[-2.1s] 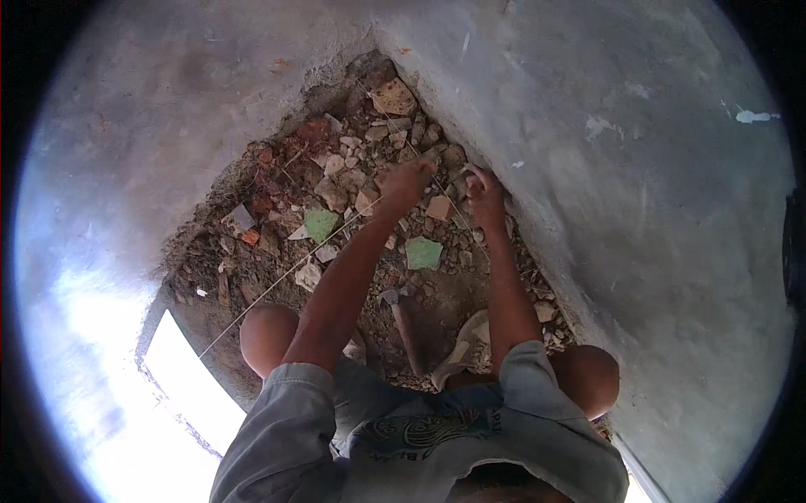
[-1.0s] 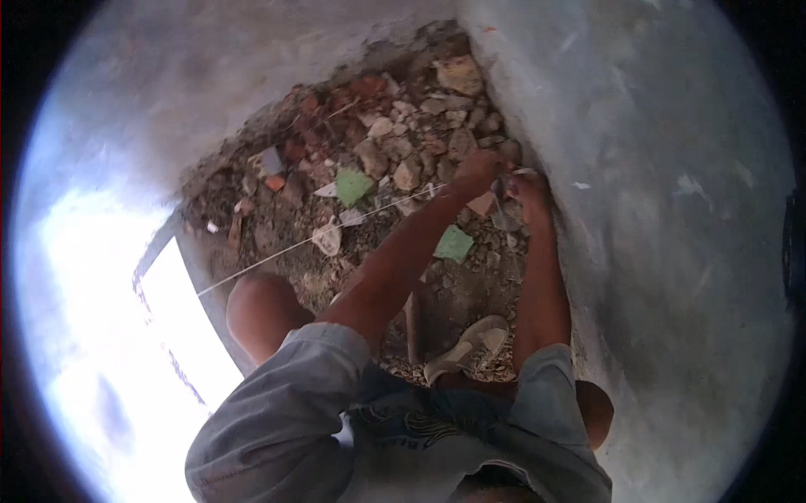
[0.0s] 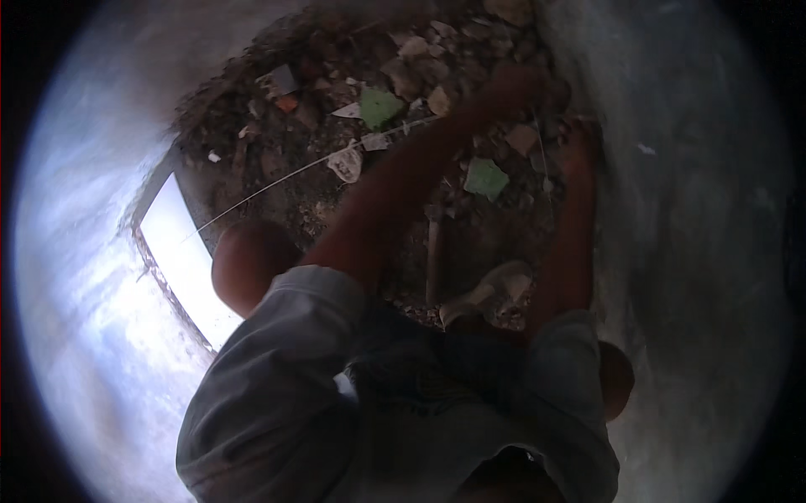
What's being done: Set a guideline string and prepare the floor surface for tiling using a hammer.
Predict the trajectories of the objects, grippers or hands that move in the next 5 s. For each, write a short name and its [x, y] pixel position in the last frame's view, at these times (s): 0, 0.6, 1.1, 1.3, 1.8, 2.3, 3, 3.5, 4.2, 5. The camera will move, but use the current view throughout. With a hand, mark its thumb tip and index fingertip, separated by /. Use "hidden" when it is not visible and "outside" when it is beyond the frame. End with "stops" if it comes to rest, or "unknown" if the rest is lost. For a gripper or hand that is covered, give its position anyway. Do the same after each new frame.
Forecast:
white guideline string: [397, 128] [257, 136] [185, 162] [167, 184] [265, 140] [320, 129] [291, 137] [165, 190] [230, 152] [195, 181]
crumpled whitish scrap: [345, 163] [345, 163] [351, 165] [377, 73] [467, 18] stops
flat beige stone slab: hidden hidden [236, 101] [236, 101] [236, 101] [240, 105] [244, 111] [128, 189] [261, 110] [265, 43]
left hand: [540, 94]/[545, 88] outside [111, 115]/[114, 96] [115, 99]/[120, 78] [227, 66]/[232, 57] [300, 51]/[294, 60] [240, 100]/[249, 105] [96, 46]/[111, 48] [221, 132]/[223, 127] [263, 54]/[260, 35]
right hand: [563, 121]/[562, 116] [385, 172]/[387, 150] [367, 167]/[372, 154] [387, 100]/[398, 88] [368, 174]/[374, 152] [411, 212]/[420, 191] [380, 161]/[382, 137] [295, 72]/[318, 1] [424, 31]/[427, 33] [533, 238]/[534, 224]

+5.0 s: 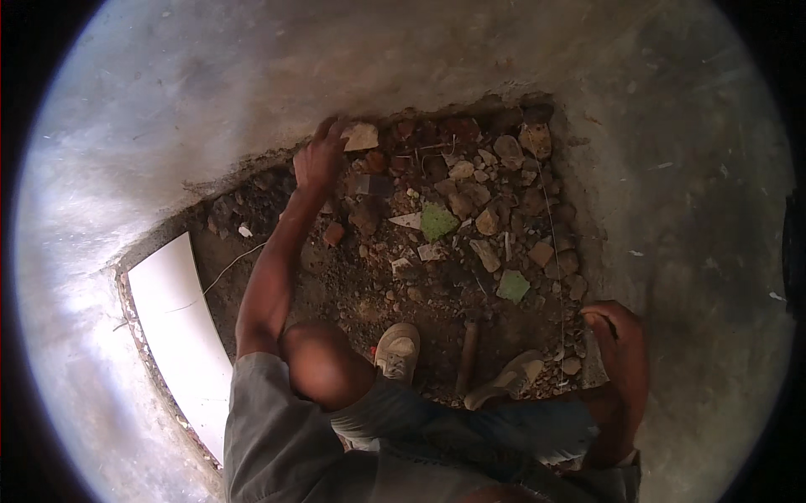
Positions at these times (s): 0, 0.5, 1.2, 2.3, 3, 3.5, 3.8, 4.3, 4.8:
white guideline string: [246, 253] [276, 325] [350, 260] [377, 245] [436, 165] [448, 189] [477, 207] [477, 152] [488, 161]
flat beige stone slab: [359, 136] [358, 158] stops
left hand: [347, 145]/[347, 124] [504, 192]/[503, 203] [399, 161]/[399, 160] [350, 142]/[347, 122] [418, 149]/[424, 151] [441, 158]/[443, 161] [451, 185]/[479, 195] [431, 183]/[442, 196] [447, 188]/[450, 195]
right hand: [593, 319]/[591, 311] [512, 251]/[511, 238] [589, 225]/[582, 213] [618, 229]/[608, 223] [709, 198]/[696, 186] [713, 202]/[701, 187] [697, 194]/[687, 183] [613, 208]/[631, 175] [675, 210]/[695, 168]

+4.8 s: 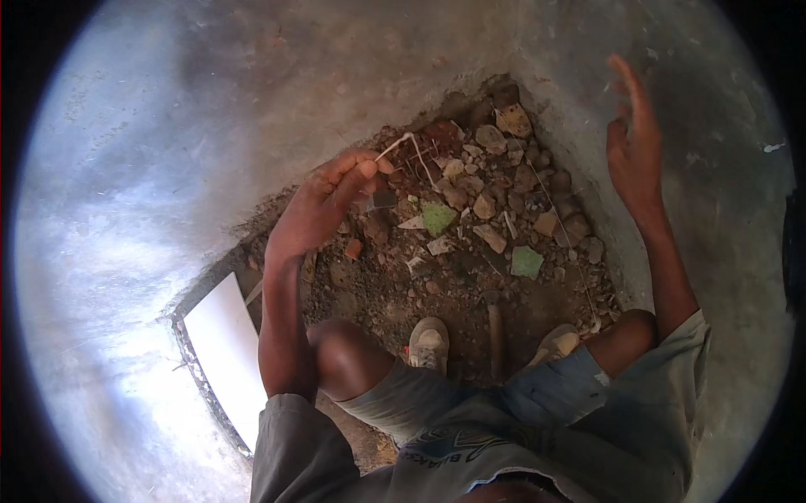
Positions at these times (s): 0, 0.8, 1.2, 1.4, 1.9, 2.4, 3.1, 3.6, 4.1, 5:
white guideline string: [403, 138] [432, 215] [446, 187] [465, 209] [479, 174] [450, 202] [446, 214] [436, 235] [455, 223] [486, 230]
left hand: [372, 165]/[389, 174] [419, 217]/[427, 226] [403, 191]/[409, 200] [383, 157]/[396, 166] [322, 125]/[331, 113] [146, 193]/[149, 173] [300, 63]/[321, 53] [307, 82]/[336, 55] [304, 86]/[325, 65] [508, 193]/[514, 194]
right hand: [617, 116]/[610, 64] [485, 229]/[470, 226] [522, 188]/[519, 177] [530, 192]/[528, 186] [582, 156]/[583, 158] [558, 200]/[564, 202] [533, 229]/[536, 225] [501, 232]/[493, 225] [514, 186]/[497, 193] [518, 190]/[512, 191]

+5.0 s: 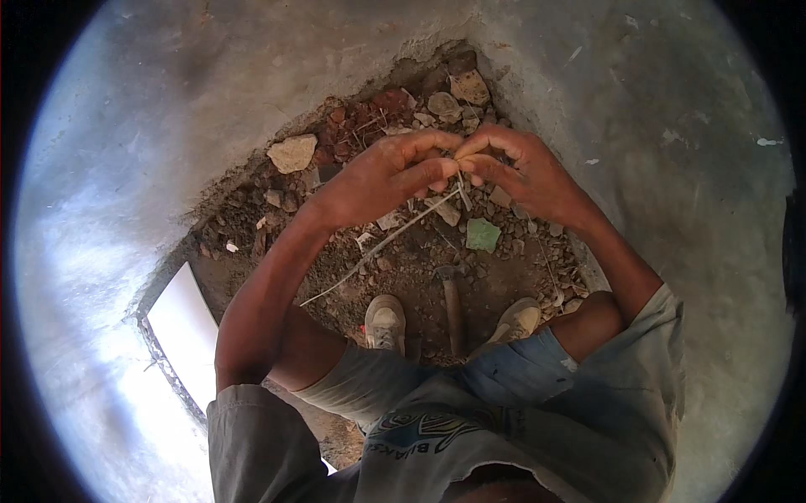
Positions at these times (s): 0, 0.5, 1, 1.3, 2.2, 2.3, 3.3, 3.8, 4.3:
white guideline string: [441, 201] [457, 177] [463, 114] [415, 85] [274, 249] stops
left hand: [454, 167]/[462, 167] [444, 133]/[451, 141] [444, 132]/[451, 130] [411, 87]/[433, 103] [46, 197]/[64, 155] [45, 226]/[57, 199] [263, 239]/[262, 239] [263, 238]/[264, 241] [247, 235]/[247, 230]
right hand: [466, 163]/[461, 163] [477, 118]/[467, 120] [489, 113]/[474, 105] [434, 172]/[422, 129] [332, 261]/[334, 227] [355, 257]/[359, 234] [396, 249]/[402, 233] [365, 244]/[364, 224] [442, 182]/[437, 162]

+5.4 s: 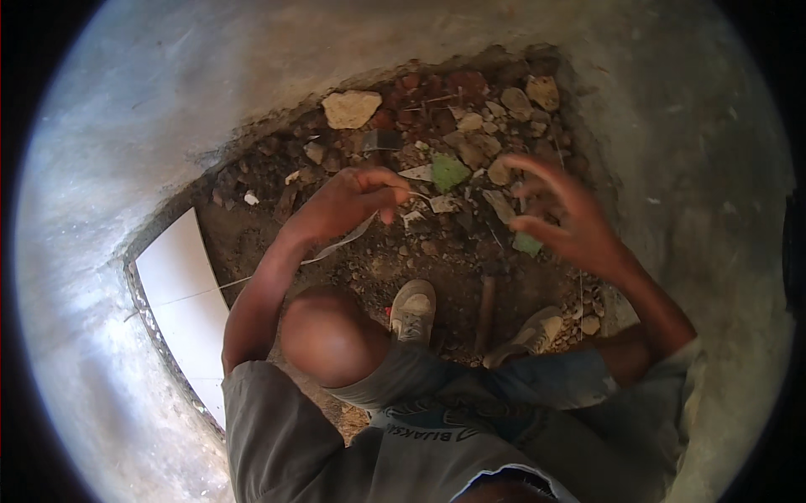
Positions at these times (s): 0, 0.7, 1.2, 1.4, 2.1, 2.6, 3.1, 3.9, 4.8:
white guideline string: [416, 195] [544, 166] [572, 232] [604, 239] [600, 203] [604, 201] [589, 176] [574, 205] [593, 181]
left hand: [394, 199]/[403, 198] [464, 155]/[456, 155] [555, 125]/[534, 165] [584, 221]/[538, 262] [568, 187]/[552, 195] [555, 143]/[564, 153] [556, 165]/[546, 162] [564, 195]/[550, 194] [562, 181]/[549, 179]
right hand: [514, 227]/[509, 160] [592, 175]/[574, 172] [589, 227]/[585, 206] [600, 245]/[590, 216] [593, 204]/[586, 187] [608, 191]/[592, 176] [589, 175]/[589, 165] [582, 204]/[583, 192] [610, 184]/[598, 172]

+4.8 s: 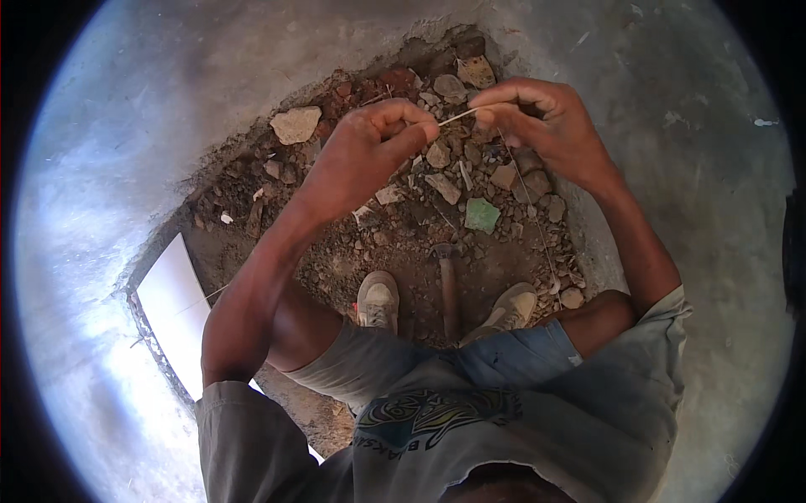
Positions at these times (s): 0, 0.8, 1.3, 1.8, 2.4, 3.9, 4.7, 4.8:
white guideline string: [453, 118] [450, 124] [449, 121] [446, 103] [450, 116] [452, 129] [443, 136] [441, 132]
left hand: [430, 130]/[430, 135] [450, 135]/[444, 140] [439, 127]/[436, 126] [426, 109]/[438, 121] [433, 124]/[433, 118] [438, 137]/[430, 123] [445, 147]/[447, 132] [448, 145]/[449, 127]
right hand: [483, 118]/[476, 113] [462, 131]/[454, 117] [462, 122]/[449, 114] [462, 129]/[464, 115] [461, 115]/[450, 110] [458, 147]/[456, 122] [460, 144]/[466, 134] [462, 137]/[466, 134]

